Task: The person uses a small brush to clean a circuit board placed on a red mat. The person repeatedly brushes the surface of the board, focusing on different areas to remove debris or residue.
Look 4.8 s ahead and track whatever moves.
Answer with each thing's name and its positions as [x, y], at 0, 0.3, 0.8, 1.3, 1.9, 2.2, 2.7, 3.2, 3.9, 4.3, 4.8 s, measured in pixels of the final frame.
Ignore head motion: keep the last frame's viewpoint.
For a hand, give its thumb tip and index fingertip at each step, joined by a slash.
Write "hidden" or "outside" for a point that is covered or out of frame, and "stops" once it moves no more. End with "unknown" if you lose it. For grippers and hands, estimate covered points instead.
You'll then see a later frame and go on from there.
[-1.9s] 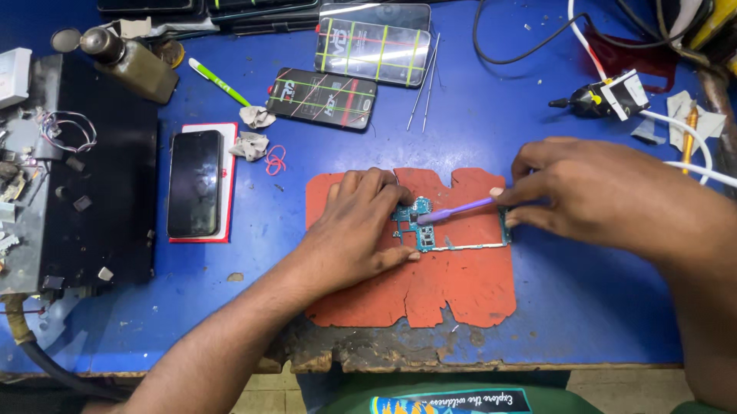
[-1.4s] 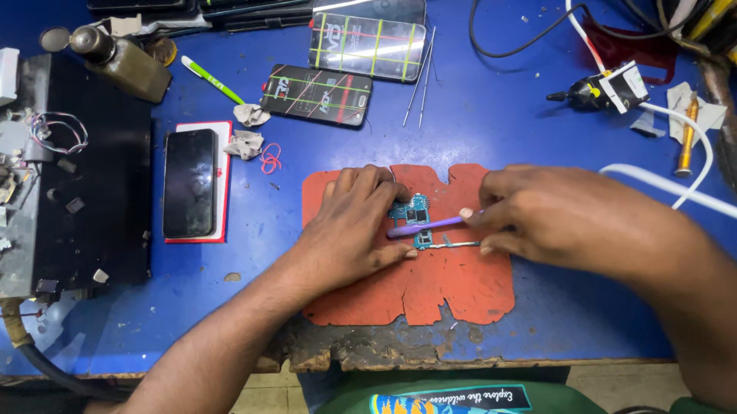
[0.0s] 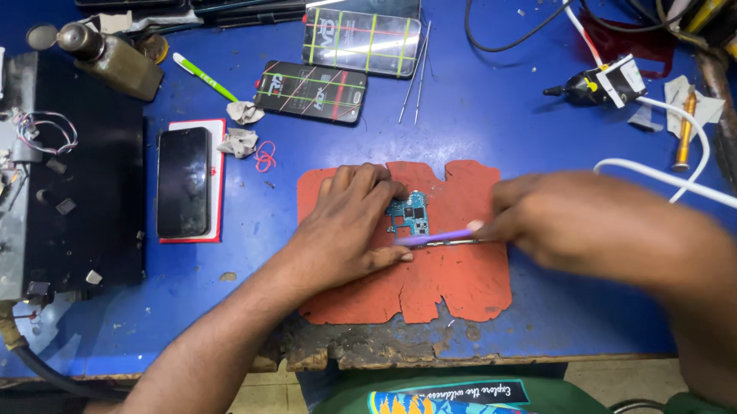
purple toothbrush: [449, 236] [454, 225] [448, 206] [448, 202] [437, 198] [433, 199] [457, 186] [433, 198] [449, 192] [429, 198] [445, 192]
right hand: [524, 241]/[479, 240] [525, 237]/[468, 227] [509, 214]/[468, 203] [507, 208]/[464, 196] [481, 202]/[440, 192] [495, 208]/[467, 197] [497, 194]/[468, 186] [498, 205]/[456, 194] [497, 204]/[456, 192] [491, 212]/[451, 194] [492, 199]/[461, 193]

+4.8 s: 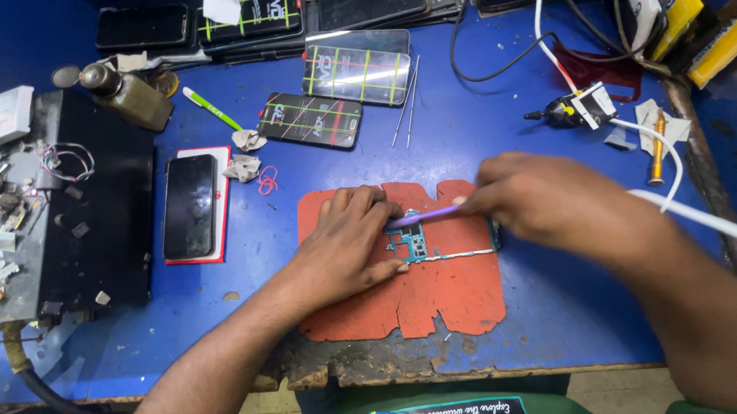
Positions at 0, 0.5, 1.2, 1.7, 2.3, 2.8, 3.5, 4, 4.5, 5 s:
purple toothbrush: [440, 213] [440, 212] [438, 212] [425, 219] [435, 214] [430, 216] [426, 218] [445, 211] [434, 214] [430, 217]
right hand: [484, 219]/[455, 213] [486, 222]/[455, 212] [485, 217]/[452, 211] [484, 231]/[446, 215] [476, 222]/[440, 211] [478, 224]/[443, 214] [479, 229]/[448, 217] [482, 222]/[455, 212] [484, 223]/[447, 210] [482, 228]/[449, 218]

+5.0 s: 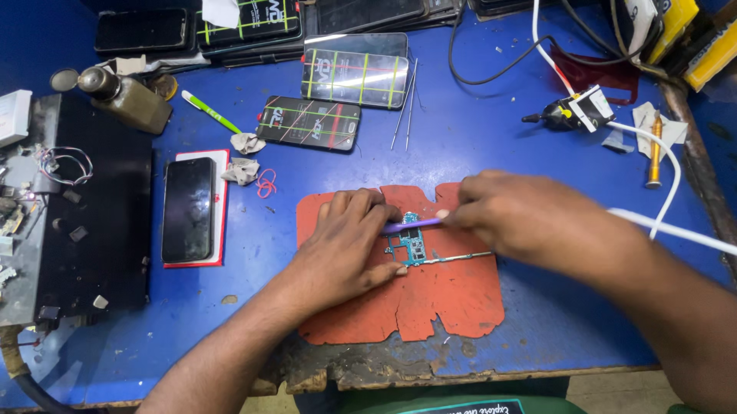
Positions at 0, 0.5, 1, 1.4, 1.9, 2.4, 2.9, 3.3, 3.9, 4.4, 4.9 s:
purple toothbrush: [428, 222] [445, 215] [428, 223] [425, 224] [447, 213] [438, 216] [429, 221] [439, 217] [427, 223] [443, 215] [433, 220]
right hand: [481, 233]/[448, 223] [488, 223]/[457, 216] [482, 232]/[454, 220] [479, 235]/[450, 223] [489, 224]/[462, 215] [488, 219]/[448, 209] [482, 235]/[446, 221] [484, 229]/[446, 219] [482, 229]/[453, 220] [482, 232]/[453, 219] [489, 231]/[446, 216]

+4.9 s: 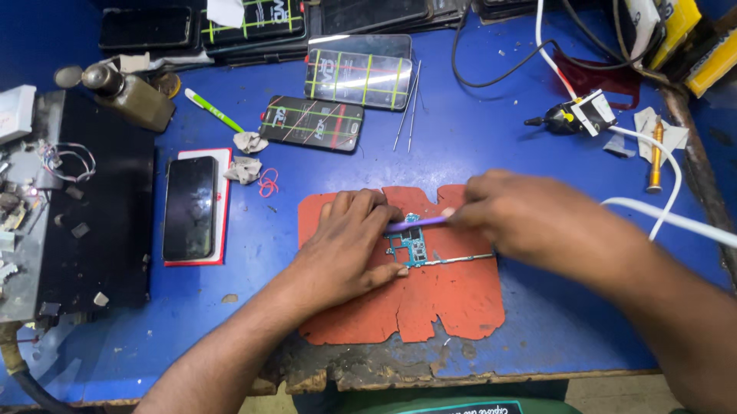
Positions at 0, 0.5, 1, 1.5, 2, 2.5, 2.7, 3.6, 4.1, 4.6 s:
purple toothbrush: [433, 221] [435, 222] [446, 216] [427, 223] [447, 218] [437, 220] [437, 220] [435, 221] [430, 224] [448, 218]
right hand: [489, 232]/[447, 217] [484, 235]/[449, 222] [478, 230]/[451, 219] [482, 233]/[457, 222] [488, 231]/[457, 219] [487, 233]/[455, 217] [492, 233]/[451, 222] [488, 232]/[451, 220] [475, 238]/[443, 221] [486, 233]/[454, 220]

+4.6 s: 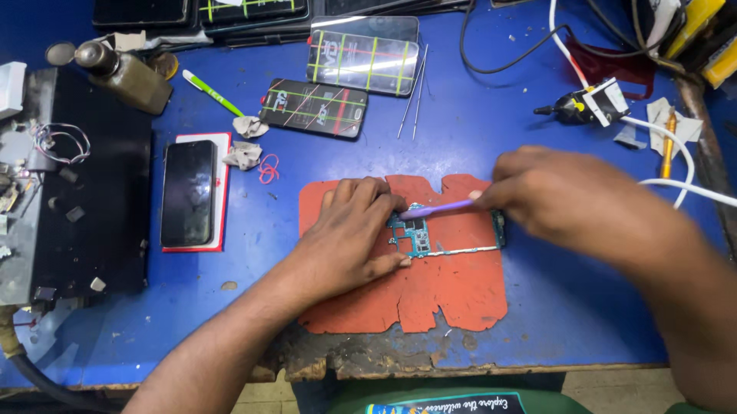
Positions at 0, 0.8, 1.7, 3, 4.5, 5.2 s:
purple toothbrush: [454, 206] [453, 200] [446, 222] [457, 207] [449, 218] [448, 219]
left hand: [404, 266]/[398, 205] [402, 274]/[408, 210] [392, 269]/[415, 216] [389, 269]/[414, 216] [401, 274]/[402, 218] [401, 273]/[404, 219]
right hand: [493, 222]/[459, 207] [482, 188]/[481, 167] [470, 200]/[465, 195] [473, 190]/[471, 185] [471, 226]/[467, 207] [492, 229]/[468, 215]

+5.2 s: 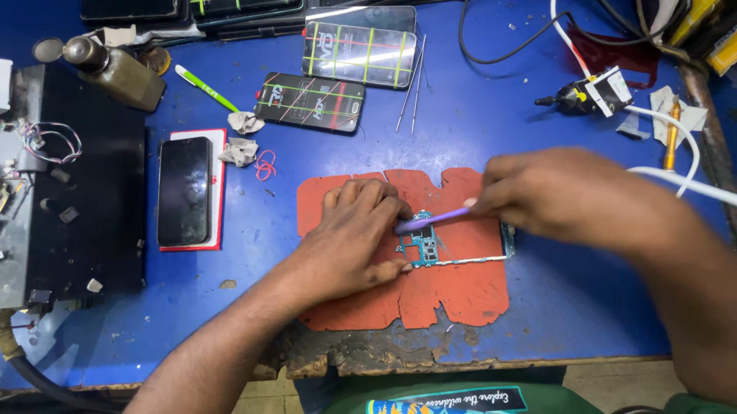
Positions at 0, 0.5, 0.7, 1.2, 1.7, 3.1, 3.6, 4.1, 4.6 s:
purple toothbrush: [448, 215] [436, 221] [446, 219] [447, 219] [456, 215] [457, 228] [445, 234] [472, 221] [438, 228]
right hand: [492, 225]/[468, 211] [485, 225]/[458, 213] [489, 227]/[460, 210] [493, 225]/[467, 210] [495, 224]/[469, 209] [498, 231]/[473, 218] [501, 232]/[478, 220] [509, 227]/[489, 215] [500, 226]/[473, 212]

